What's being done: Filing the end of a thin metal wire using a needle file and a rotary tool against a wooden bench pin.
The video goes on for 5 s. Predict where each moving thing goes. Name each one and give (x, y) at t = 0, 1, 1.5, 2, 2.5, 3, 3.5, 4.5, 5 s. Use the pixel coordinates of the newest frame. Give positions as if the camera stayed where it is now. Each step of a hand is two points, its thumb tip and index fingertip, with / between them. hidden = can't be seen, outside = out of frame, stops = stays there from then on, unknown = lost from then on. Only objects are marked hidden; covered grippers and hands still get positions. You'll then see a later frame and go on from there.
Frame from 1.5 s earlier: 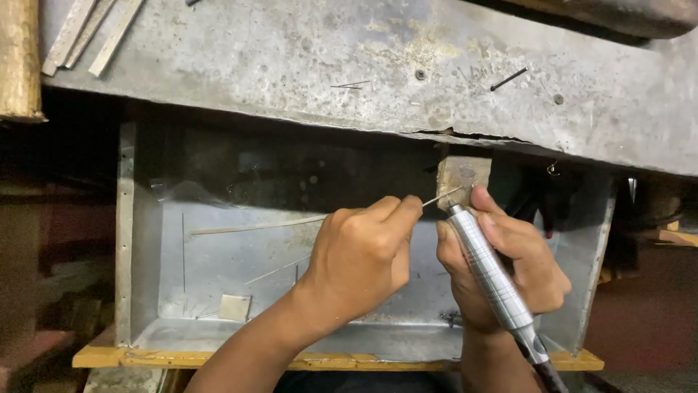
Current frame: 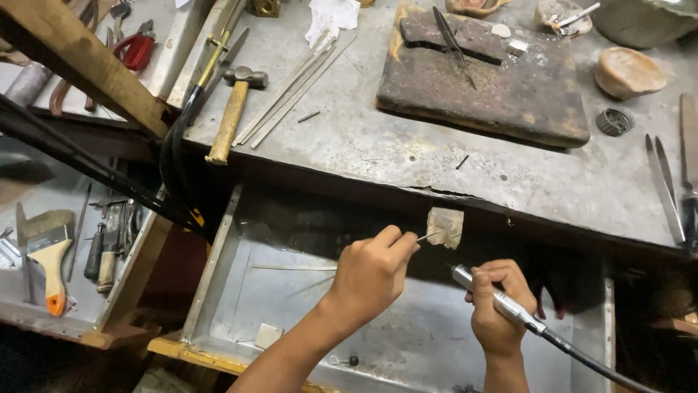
silver rotary tool handpiece: (497, 298) (483, 307) (489, 301) (482, 299) (479, 294) (484, 310) (493, 284) (463, 267) (462, 266)
thin metal strip: (420, 238) (338, 310) (369, 303) (329, 297) stops
thin metal strip: (305, 267) (305, 267) (305, 267) (300, 268) (414, 239) (424, 229) (422, 217) stops
left hand: (410, 246)/(408, 249) (429, 293)/(427, 298) (371, 305)/(356, 304) (322, 271)/(336, 270) (399, 241)/(408, 237) (416, 236)/(426, 234) (422, 226)/(425, 222) (421, 227)/(420, 231) (420, 227)/(420, 229)
right hand: (482, 269)/(477, 283) (446, 281)/(446, 279) (461, 271)/(457, 275) (457, 271)/(453, 272) (453, 269)/(449, 270) (464, 313)/(465, 283) (457, 259)/(485, 250) (434, 246)/(459, 246) (432, 244)/(457, 246)

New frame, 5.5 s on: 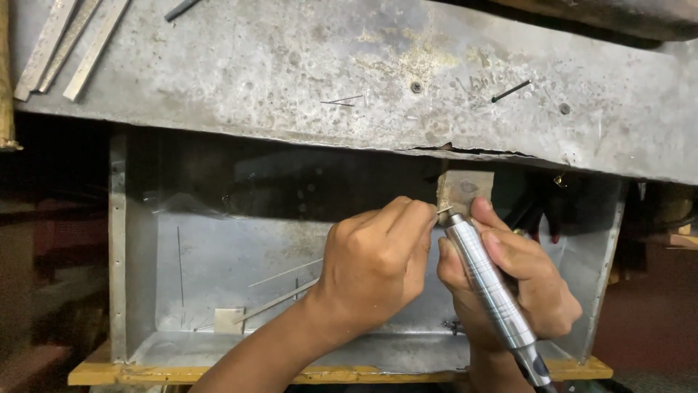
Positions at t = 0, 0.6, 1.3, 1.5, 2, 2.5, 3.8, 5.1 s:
silver rotary tool handpiece: (491, 284) (494, 287) (505, 291) (500, 290) (497, 291) (495, 289) (503, 292) (496, 287)
left hand: (422, 221)/(418, 235) (422, 223)/(420, 235) (427, 226)/(432, 221) (429, 222)/(430, 224) (428, 223)/(431, 228) (426, 226)/(434, 226) (430, 224)/(436, 221) (426, 223)/(431, 228)
right hand: (446, 229)/(483, 247) (461, 229)/(487, 252) (458, 241)/(493, 250) (451, 248)/(491, 252) (452, 239)/(488, 252) (439, 237)/(485, 253) (457, 243)/(492, 252) (447, 240)/(486, 251)

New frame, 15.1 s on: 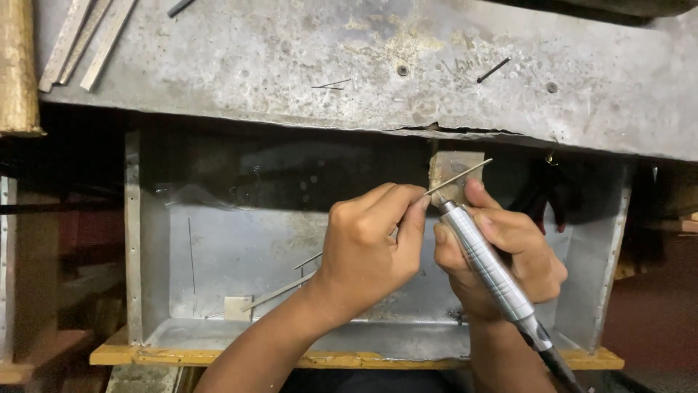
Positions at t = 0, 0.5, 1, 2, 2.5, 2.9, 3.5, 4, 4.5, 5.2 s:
left hand: (420, 201)/(425, 201) (418, 201)/(421, 206) (421, 199)/(420, 206) (424, 197)/(426, 215) (418, 198)/(426, 204) (418, 201)/(423, 208) (416, 200)/(420, 214) (420, 199)/(421, 203) stops
right hand: (442, 218)/(479, 226) (439, 214)/(477, 227) (442, 227)/(483, 228) (442, 223)/(482, 225) (441, 223)/(481, 223) (438, 215)/(476, 225) (439, 219)/(479, 227) (442, 236)/(484, 226) (441, 225)/(482, 225) (443, 218)/(479, 225)

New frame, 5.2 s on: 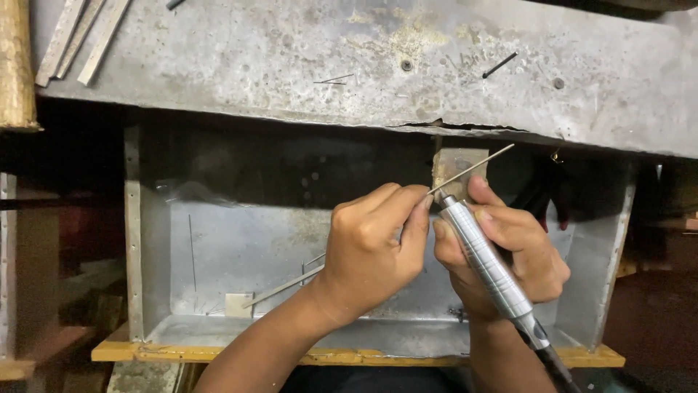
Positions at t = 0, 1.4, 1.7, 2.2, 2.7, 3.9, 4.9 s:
silver rotary tool handpiece: (486, 260) (489, 263) (487, 262) (489, 262) (497, 264) (492, 263) (541, 283)
right hand: (445, 217)/(482, 224) (445, 217)/(485, 226) (442, 220)/(484, 225) (440, 223)/(483, 226) (448, 214)/(486, 229) (446, 223)/(483, 227) (502, 256)/(526, 244)

